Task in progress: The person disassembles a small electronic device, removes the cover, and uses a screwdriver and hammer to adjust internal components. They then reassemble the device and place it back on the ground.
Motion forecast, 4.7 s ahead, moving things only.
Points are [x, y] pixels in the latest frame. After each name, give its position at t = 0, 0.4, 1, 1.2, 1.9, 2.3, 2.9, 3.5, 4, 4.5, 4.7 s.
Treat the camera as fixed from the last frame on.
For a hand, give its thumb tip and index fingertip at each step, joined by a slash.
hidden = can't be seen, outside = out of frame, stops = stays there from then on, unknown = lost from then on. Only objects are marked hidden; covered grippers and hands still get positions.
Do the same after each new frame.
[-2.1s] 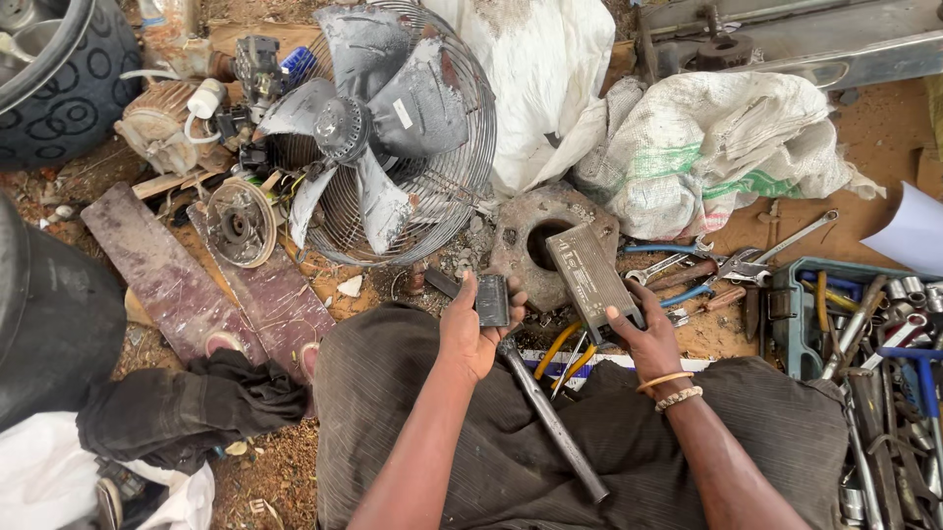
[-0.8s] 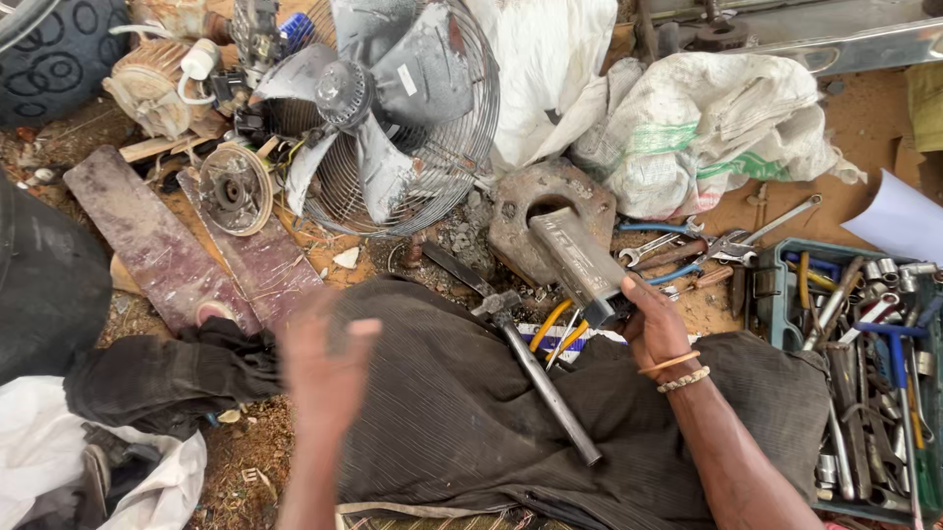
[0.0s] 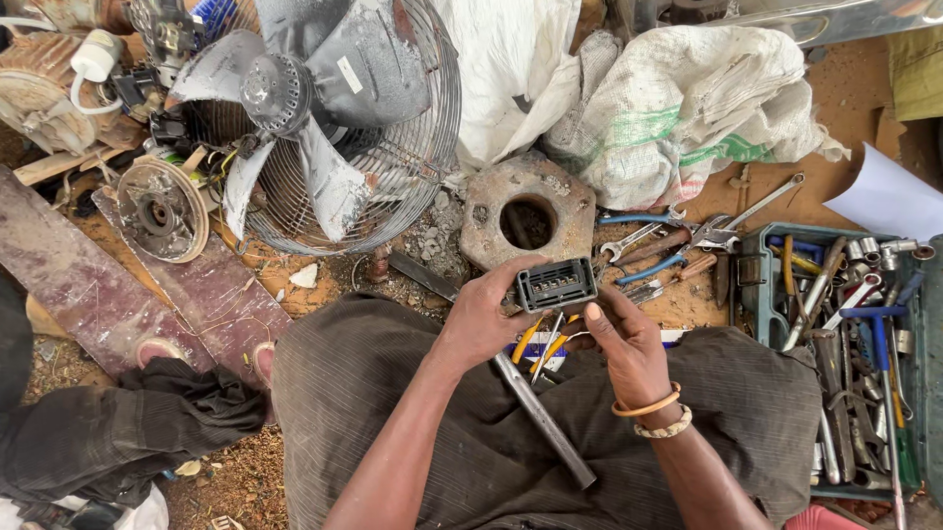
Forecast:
grey rectangular electronic module with pin socket: [554, 286] [551, 298] [539, 263] [541, 254] [534, 246] [529, 243] [511, 237] [503, 253] [503, 253] [545, 266] [543, 258]
green-handled screwdriver: [556, 324] [556, 324] [556, 324] [563, 301] [683, 238] [713, 281] [540, 353] [409, 408] [689, 345] [676, 246] [663, 242]
left hand: [545, 314]/[541, 259] [537, 322]/[539, 267] [526, 297]/[523, 241] [535, 287]/[526, 232] [546, 292]/[520, 222] [535, 289]/[520, 220] [480, 248]/[491, 204] [430, 208]/[448, 200] [512, 265]/[492, 213] [559, 300]/[546, 244] [556, 299]/[544, 239]
right hand: [593, 311]/[581, 288] [567, 332]/[584, 290] [633, 256]/[636, 249] [560, 295]/[597, 277] [698, 245]/[725, 230] [740, 287]/[786, 278] [532, 316]/[517, 301] [448, 448]/[437, 393] [781, 368]/[760, 314] [783, 293]/[773, 279] [778, 280]/[768, 283]

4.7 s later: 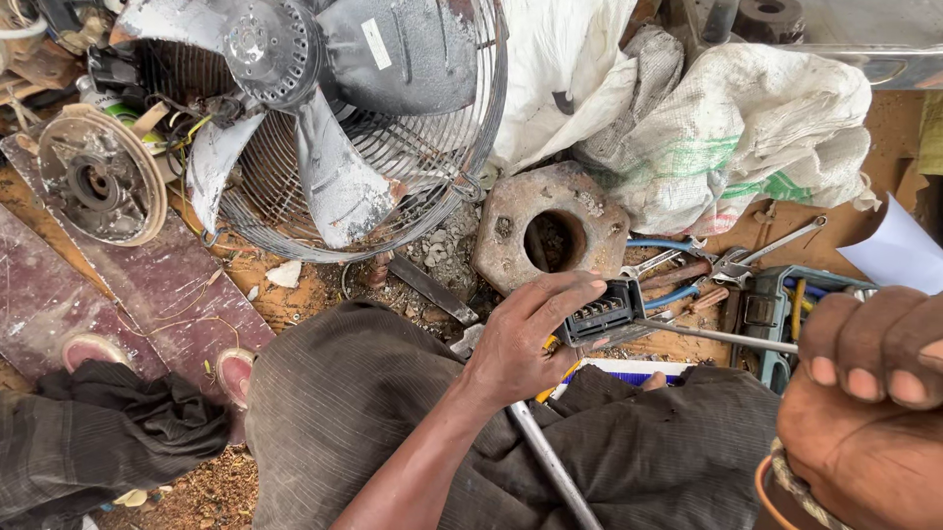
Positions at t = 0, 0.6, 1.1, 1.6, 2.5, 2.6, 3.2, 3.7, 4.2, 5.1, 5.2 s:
grey rectangular electronic module with pin socket: [600, 312] [599, 309] [603, 310] [605, 311] [610, 318] [613, 318] [618, 321] [617, 318] [618, 319] [619, 313] [615, 311]
green-handled screwdriver: [788, 347] [756, 332] [736, 319] [753, 335] [770, 356] [787, 354] [806, 374] [803, 356] [803, 359] [776, 343] [794, 356]
left hand: [596, 347]/[600, 287] [577, 339]/[594, 291] [574, 341]/[590, 305] [576, 344]/[589, 306] [585, 340]/[606, 303] [587, 342]/[609, 296] [592, 359]/[607, 297] [593, 348]/[606, 290] [588, 344]/[604, 287] [596, 341]/[608, 283] [591, 337]/[605, 278]
right hand: [905, 405]/[882, 398] [884, 370]/[847, 379] [870, 345]/[860, 376] [898, 366]/[874, 413] [894, 403]/[856, 402] [872, 355]/[832, 332] [887, 422]/[843, 360] [829, 389]/[852, 379] [832, 402]/[853, 387] [877, 372]/[792, 322] [849, 375]/[810, 288]

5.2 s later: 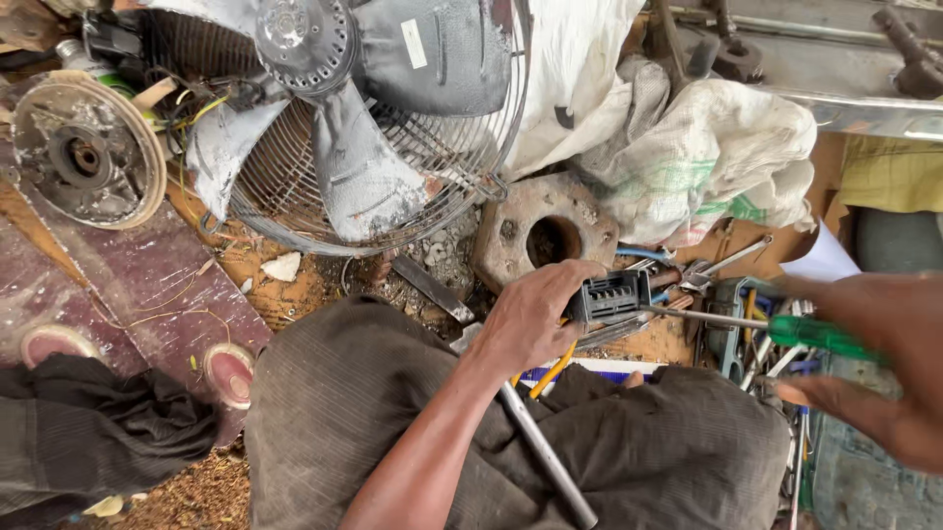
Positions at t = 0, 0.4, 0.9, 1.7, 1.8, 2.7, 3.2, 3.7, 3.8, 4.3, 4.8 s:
grey rectangular electronic module with pin socket: [609, 300] [609, 299] [603, 292] [507, 284] [504, 281] [512, 287] [538, 288] [545, 286] [543, 286] [560, 298] [579, 305]
green-handled screwdriver: [775, 328] [761, 330] [745, 319] hidden hidden hidden [754, 334] [802, 347] [812, 350] [700, 301] [829, 346]
left hand: [581, 326]/[599, 271] [583, 327]/[597, 273] [582, 324]/[591, 267] [521, 302]/[522, 259] [514, 303]/[516, 261] [536, 313]/[528, 261] [550, 310]/[540, 263] [551, 311]/[547, 264] [549, 311]/[544, 260] [557, 323]/[559, 271] [560, 339]/[578, 280]
right hand: [803, 355]/[770, 284] [812, 380]/[735, 333] [772, 374]/[706, 312] [838, 325]/[734, 326] [762, 337]/[678, 324] [823, 316]/[715, 324] [758, 382]/[746, 341] [733, 404]/[727, 372] [747, 371]/[756, 312] [645, 328]/[658, 297] [746, 335]/[762, 322]

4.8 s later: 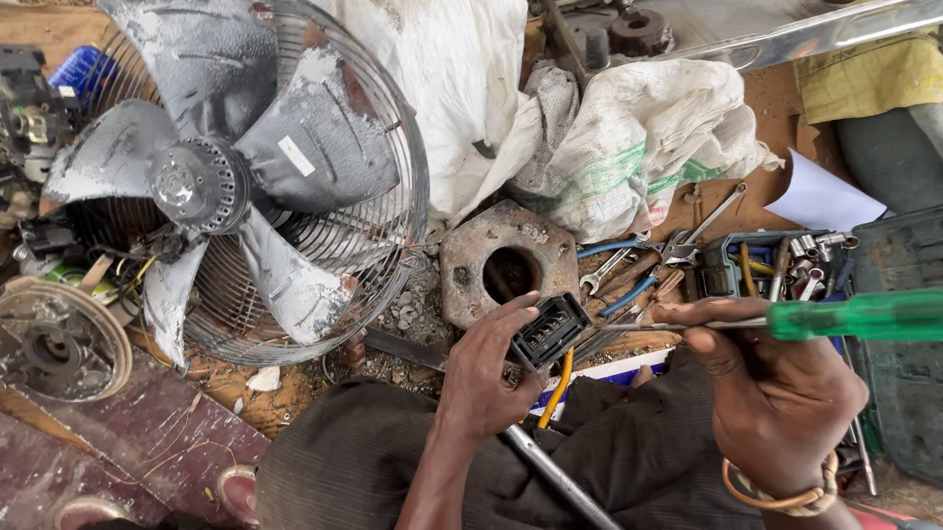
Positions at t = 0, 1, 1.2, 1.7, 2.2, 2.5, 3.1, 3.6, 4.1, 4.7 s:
grey rectangular electronic module with pin socket: [547, 331] [562, 329] [564, 330] [569, 326] [567, 323] [573, 325] [574, 323] [571, 325] [555, 329] [555, 324]
green-handled screwdriver: [781, 321] [611, 389] [638, 376] [632, 379] [672, 367] [685, 371] [659, 374] [632, 377] [591, 377] [591, 369]
left hand: [542, 369]/[534, 310] [550, 365]/[538, 304] [555, 368]/[543, 303] [564, 366]/[549, 298] [559, 367]/[546, 296] [566, 371]/[553, 301] [569, 374]/[553, 301] [561, 373]/[549, 302] [549, 370]/[539, 300] [544, 362]/[538, 295]
right hand: [697, 330]/[709, 313] [691, 494]/[695, 354] [804, 383]/[770, 397] [778, 379]/[750, 387] [789, 398]/[747, 374] [798, 360]/[798, 386] [763, 403]/[775, 398] [768, 419]/[756, 409] [761, 420]/[723, 435] [774, 412]/[730, 438]

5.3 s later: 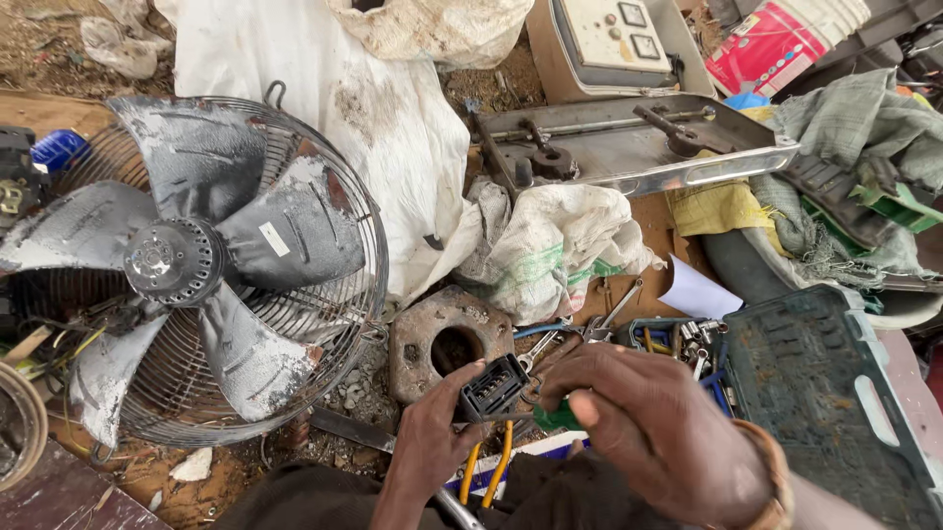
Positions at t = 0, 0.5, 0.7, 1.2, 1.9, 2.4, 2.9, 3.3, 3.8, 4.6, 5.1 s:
green-handled screwdriver: [554, 417] [557, 418] [562, 412] [566, 391] [555, 406] [552, 403] [561, 412] [563, 394] [675, 392] [512, 342] [691, 397]
left hand: [491, 426]/[480, 361] [490, 425]/[481, 358] [490, 425]/[484, 358] [491, 418]/[484, 353] [495, 420]/[484, 355] [495, 420]/[484, 356] [495, 424]/[485, 359] [498, 420]/[483, 357] [494, 424]/[480, 359] [523, 448]/[485, 340] [517, 426]/[485, 355]
right hand: [566, 418]/[555, 399] [611, 456]/[583, 436] [589, 437]/[614, 401] [578, 426]/[604, 390] [580, 462]/[571, 420] [592, 438]/[566, 382] [638, 453]/[593, 425] [519, 416]/[520, 381] [632, 397]/[620, 393] [523, 370]/[526, 328] [721, 415]/[699, 385]

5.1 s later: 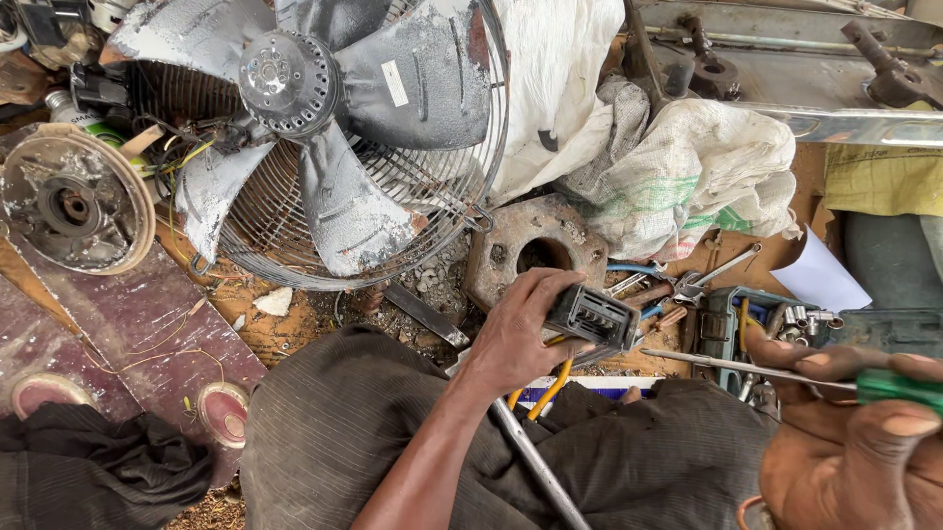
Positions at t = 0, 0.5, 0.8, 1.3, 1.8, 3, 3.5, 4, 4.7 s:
green-handled screwdriver: [858, 387] [804, 372] [805, 373] [760, 366] [742, 379] [779, 354] [789, 370] [792, 371] [796, 374]
left hand: [592, 355]/[579, 274] [583, 347]/[573, 286] [581, 346]/[571, 290] [580, 349]/[572, 293] [578, 351]/[575, 290] [588, 346]/[582, 284] [585, 344]/[580, 283] [581, 352]/[587, 295] [602, 357]/[606, 296]
right hand: [900, 420]/[873, 377] [826, 394]/[823, 371] [829, 398]/[830, 372] [775, 384]/[796, 354] [902, 419]/[855, 401] [850, 396]/[813, 346] [792, 393]/[804, 369] [811, 385]/[824, 384] [812, 425]/[772, 358]

